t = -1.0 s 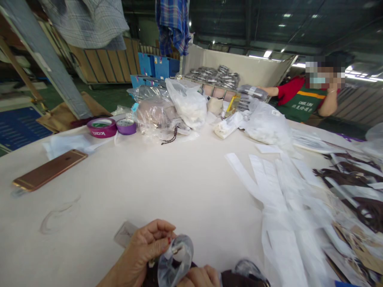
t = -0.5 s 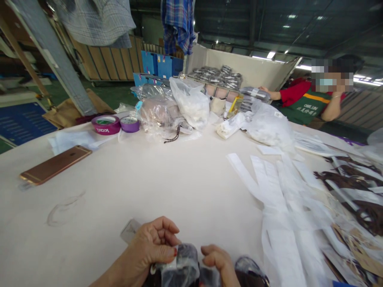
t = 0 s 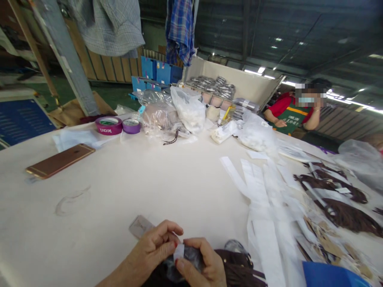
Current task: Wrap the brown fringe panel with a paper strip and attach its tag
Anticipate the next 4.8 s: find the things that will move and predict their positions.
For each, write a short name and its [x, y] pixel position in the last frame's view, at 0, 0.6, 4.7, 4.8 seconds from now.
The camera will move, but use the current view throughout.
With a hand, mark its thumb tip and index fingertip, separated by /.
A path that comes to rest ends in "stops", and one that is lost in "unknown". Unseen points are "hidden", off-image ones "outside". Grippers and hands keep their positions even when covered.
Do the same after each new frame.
coiled strap in clear plastic wrap: [183, 261] [184, 268] [207, 284] [209, 280]
left hand: [177, 246]/[182, 237] [185, 273]/[183, 265] outside/[206, 281] outside/[205, 283]
right hand: [180, 260]/[181, 253] [188, 266]/[186, 259] unknown

